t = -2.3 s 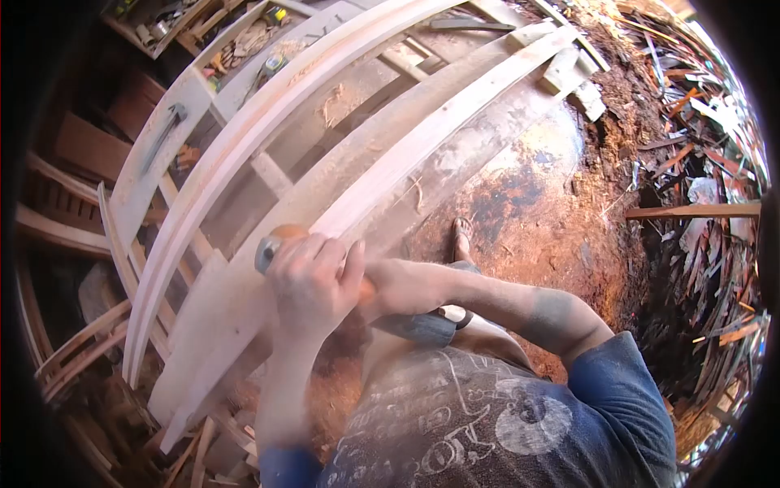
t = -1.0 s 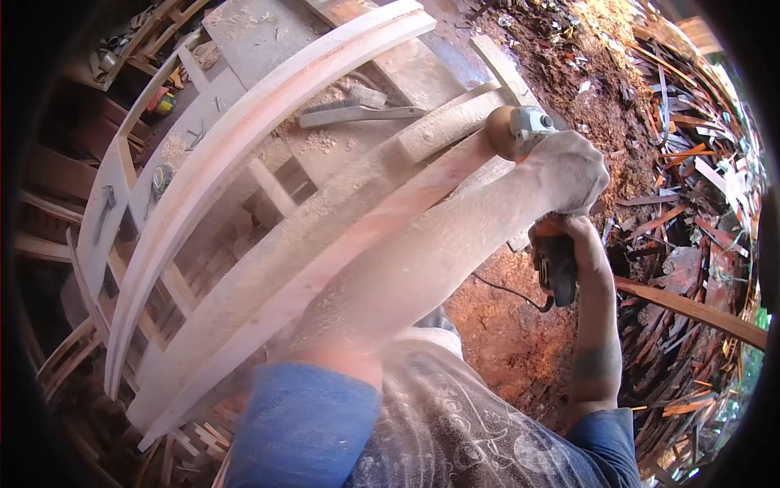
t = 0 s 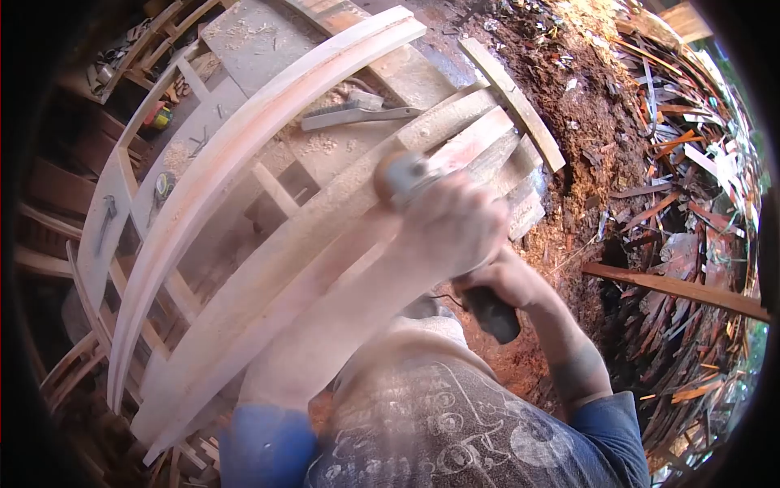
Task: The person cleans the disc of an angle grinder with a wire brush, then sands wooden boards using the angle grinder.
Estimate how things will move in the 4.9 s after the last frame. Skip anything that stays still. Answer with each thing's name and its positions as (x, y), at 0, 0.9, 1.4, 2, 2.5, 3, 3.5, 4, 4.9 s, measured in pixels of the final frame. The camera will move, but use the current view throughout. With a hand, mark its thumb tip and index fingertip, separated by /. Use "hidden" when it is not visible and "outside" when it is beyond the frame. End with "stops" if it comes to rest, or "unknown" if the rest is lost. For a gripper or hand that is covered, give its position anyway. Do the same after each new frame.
orange and black angle grinder: (448, 244) (377, 294) (351, 345) (541, 177) (368, 325) (345, 359) (531, 197) (407, 285) (363, 354)
left hand: (496, 222)/(484, 223) (424, 262)/(413, 266) (381, 323)/(363, 331) (576, 171)/(567, 172) (412, 300)/(396, 303) (377, 338)/(362, 345) (570, 184)/(560, 184) (457, 268)/(444, 265) (402, 345)/(392, 347)
right hand: (459, 280)/(450, 269) (391, 330)/(386, 315) (366, 372)/(360, 350) (550, 198)/(536, 208) (384, 354)/(377, 342) (370, 379)/(358, 363) (541, 214)/(531, 227) (425, 328)/(422, 314) (383, 388)/(383, 376)

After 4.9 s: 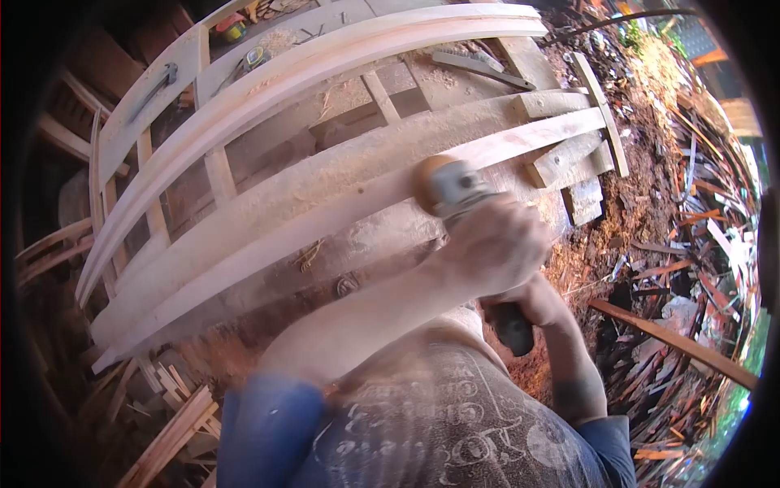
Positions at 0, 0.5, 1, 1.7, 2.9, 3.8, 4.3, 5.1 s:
orange and black angle grinder: (479, 253) (464, 239) (357, 298) (589, 183) (601, 173) (505, 208) (576, 193) (547, 190)
left hand: (533, 243)/(519, 245) (515, 223)/(506, 221) (389, 256)/(369, 263) (621, 178)/(612, 176) (629, 173)/(620, 173) (547, 174)/(528, 179) (612, 185)/(603, 182) (590, 178)/(580, 177)
right hand: (489, 297)/(483, 288) (473, 278)/(467, 271) (363, 326)/(356, 299) (594, 200)/(579, 211) (608, 190)/(593, 197) (507, 239)/(488, 227) (583, 223)/(572, 217) (559, 223)/(547, 223)

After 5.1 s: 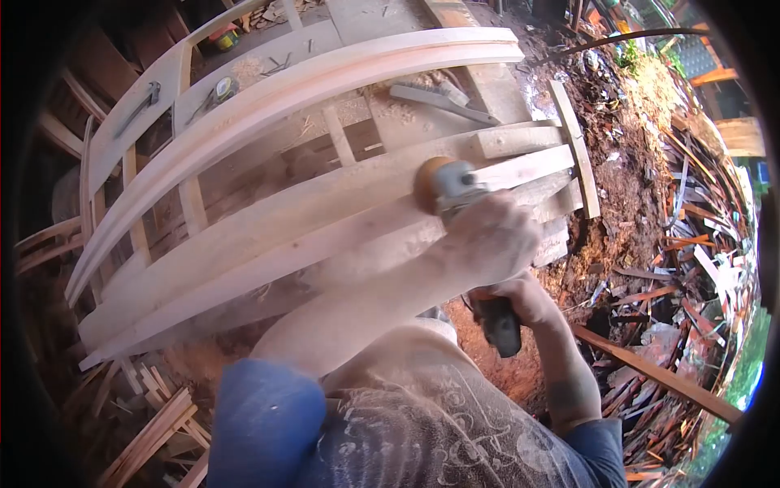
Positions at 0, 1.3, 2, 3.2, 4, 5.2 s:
orange and black angle grinder: (475, 254) (537, 244) (425, 284) (476, 247) (172, 371) (188, 368)
left hand: (526, 242)/(515, 240) (573, 241)/(563, 236) (477, 256)/(457, 262) (518, 244)/(511, 239) (160, 346)/(161, 350) (193, 355)/(194, 354)
right hand: (483, 290)/(475, 285) (540, 262)/(526, 269) (428, 313)/(420, 293) (481, 286)/(476, 278) (182, 384)/(188, 371) (196, 388)/(202, 382)

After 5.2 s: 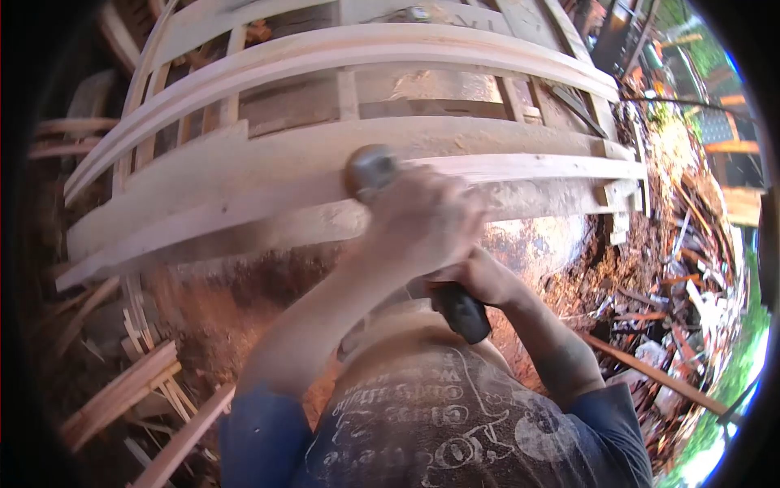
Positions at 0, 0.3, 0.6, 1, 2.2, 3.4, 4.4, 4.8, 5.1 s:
orange and black angle grinder: (417, 244) (418, 242) (547, 220) (624, 211) (635, 201) (453, 173) (621, 198) (600, 216) (573, 270)
left hand: (478, 212)/(459, 217) (476, 201)/(453, 203) (589, 217)/(577, 213) (645, 212)/(639, 208) (654, 201)/(649, 200) (480, 320)/(432, 257) (539, 268)/(566, 202) (203, 237)/(199, 192) (196, 248)/(197, 220)
right hand: (427, 274)/(420, 271) (417, 266)/(410, 253) (553, 247)/(544, 246) (628, 223)/(616, 226) (636, 217)/(627, 218) (453, 218)/(431, 202) (625, 200)/(601, 198) (605, 219)/(583, 214) (574, 271)/(548, 257)

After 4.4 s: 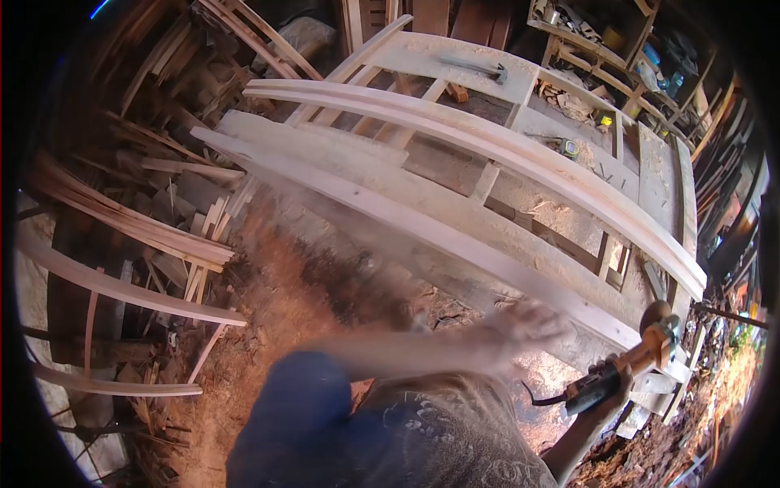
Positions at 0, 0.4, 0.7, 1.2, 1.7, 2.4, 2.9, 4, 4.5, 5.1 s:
orange and black angle grinder: (631, 364) (601, 366) (540, 376) (532, 359) (538, 346) (503, 404) (519, 404) (345, 276) (241, 260) (180, 158)
long narrow wooden board: (408, 220) (408, 220) (408, 220) (474, 262) (483, 254) (490, 280) (507, 268) (368, 209) stops
left hand: (524, 374)/(570, 328) (331, 199)/(349, 171) (320, 202)/(334, 187) (312, 191)/(326, 179) (302, 177)/(329, 151) (320, 201)/(358, 180) (334, 188)/(343, 171) (269, 296)/(289, 257) (206, 285)/(209, 253) (165, 171)/(166, 162)
right hand: (632, 366)/(615, 357) (603, 370)/(589, 359) (538, 372)/(531, 359) (534, 352)/(531, 340) (540, 341)/(533, 326) (504, 401)/(506, 378) (517, 403)/(516, 379) (321, 277)/(364, 275) (231, 258)/(254, 254) (175, 162)/(184, 158)

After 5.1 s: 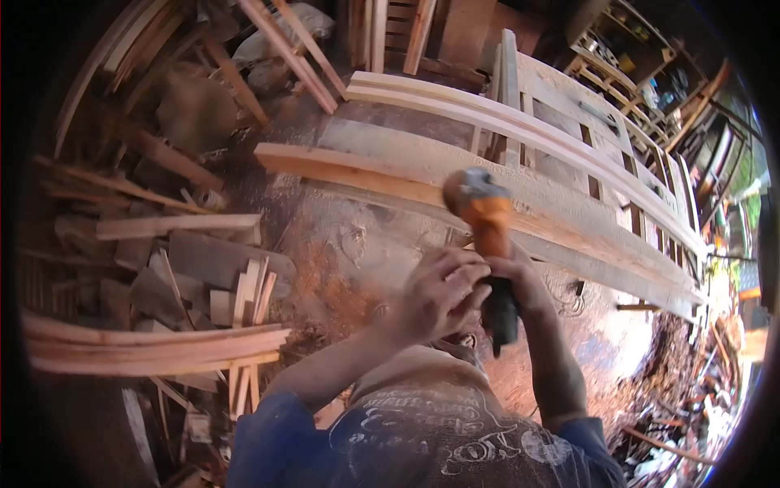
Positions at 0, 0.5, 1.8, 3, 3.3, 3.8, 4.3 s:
orange and black angle grinder: (491, 250) (502, 244) (266, 156) (312, 171) (328, 178) (294, 170) (322, 177)
left hand: (486, 296)/(488, 272) (541, 256)/(525, 252) (291, 137)/(287, 136) (329, 164)/(331, 166) (346, 167)/(348, 171) (312, 158)/(314, 156) (348, 165)/(349, 167)
right hand: (490, 264)/(483, 245) (510, 249)/(497, 253) (260, 166)/(269, 170) (300, 187)/(307, 190) (316, 191)/(326, 196) (285, 181)/(295, 186) (313, 188)/(326, 190)

